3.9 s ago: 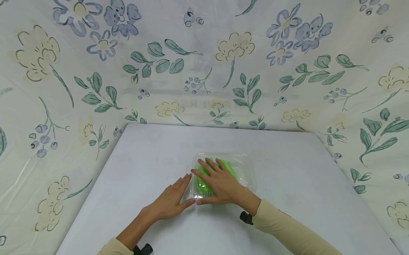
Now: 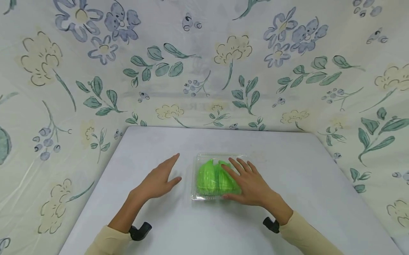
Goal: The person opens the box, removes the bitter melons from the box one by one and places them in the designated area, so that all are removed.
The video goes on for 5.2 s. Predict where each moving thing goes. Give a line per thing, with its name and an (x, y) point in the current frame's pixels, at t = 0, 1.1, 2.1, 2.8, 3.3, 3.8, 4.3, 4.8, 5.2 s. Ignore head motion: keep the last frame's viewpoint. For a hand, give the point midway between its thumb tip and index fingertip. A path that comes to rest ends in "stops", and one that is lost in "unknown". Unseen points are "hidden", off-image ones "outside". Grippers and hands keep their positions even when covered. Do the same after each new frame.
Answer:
left hand: (176, 167) (243, 174) (253, 186) stops
right hand: (219, 181) (246, 185) (248, 188) stops

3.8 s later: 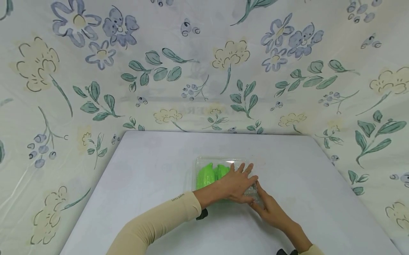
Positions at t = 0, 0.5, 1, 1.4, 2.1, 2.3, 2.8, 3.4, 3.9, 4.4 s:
right hand: (248, 191) (248, 189) (248, 190) (248, 192) (251, 192) (250, 189) (249, 187) (251, 183) (253, 175) (252, 167)

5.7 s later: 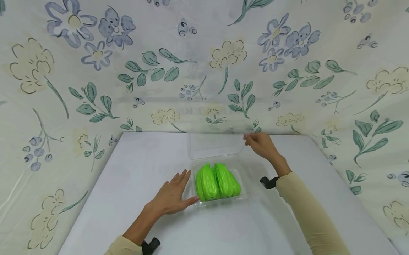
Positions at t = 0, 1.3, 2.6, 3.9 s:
right hand: (240, 138) (236, 144) (236, 151) (228, 144)

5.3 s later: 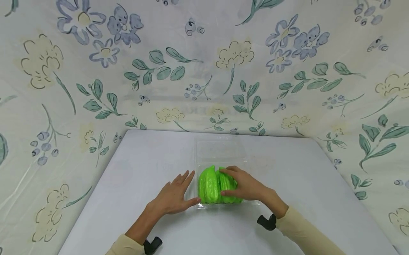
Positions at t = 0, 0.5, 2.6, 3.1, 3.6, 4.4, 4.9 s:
green bitter melon: (227, 184) (227, 184) (261, 176) (266, 177) (267, 184) (262, 182) (264, 182)
right hand: (215, 183) (216, 181) (252, 170) (257, 172) (258, 178) (258, 176) (257, 166)

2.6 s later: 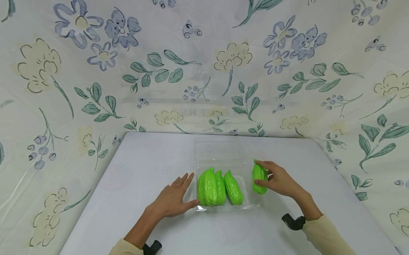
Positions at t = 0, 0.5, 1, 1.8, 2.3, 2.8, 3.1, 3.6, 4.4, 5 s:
green bitter melon: (259, 178) (264, 179) (266, 186) (260, 184) stops
right hand: (251, 172) (256, 174) (257, 180) (258, 177) (256, 167) (245, 167) (238, 171) (230, 179) (222, 187) (227, 179)

